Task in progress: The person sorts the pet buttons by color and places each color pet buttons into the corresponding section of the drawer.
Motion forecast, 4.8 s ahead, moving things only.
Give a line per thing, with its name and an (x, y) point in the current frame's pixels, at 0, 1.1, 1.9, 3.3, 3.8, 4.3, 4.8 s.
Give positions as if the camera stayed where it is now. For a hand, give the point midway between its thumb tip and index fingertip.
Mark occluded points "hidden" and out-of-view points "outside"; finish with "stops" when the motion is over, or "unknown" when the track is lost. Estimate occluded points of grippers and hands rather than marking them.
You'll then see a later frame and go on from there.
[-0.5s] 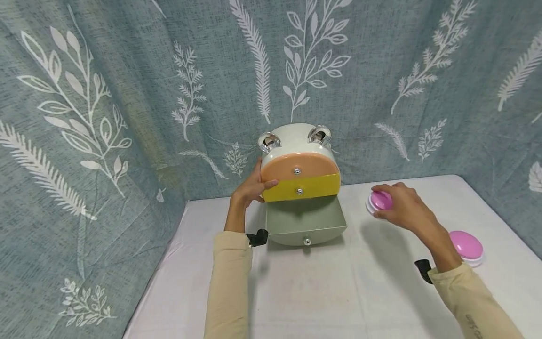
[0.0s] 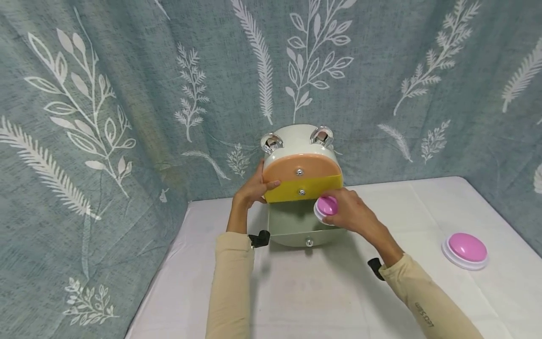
pink pet button with white base: (327, 209) (292, 219) stops
pink pet button with white base: (466, 250) (466, 250) (466, 250) hidden (368, 213) (330, 210) (321, 218)
right hand: (311, 208) (279, 215) (359, 202) unknown

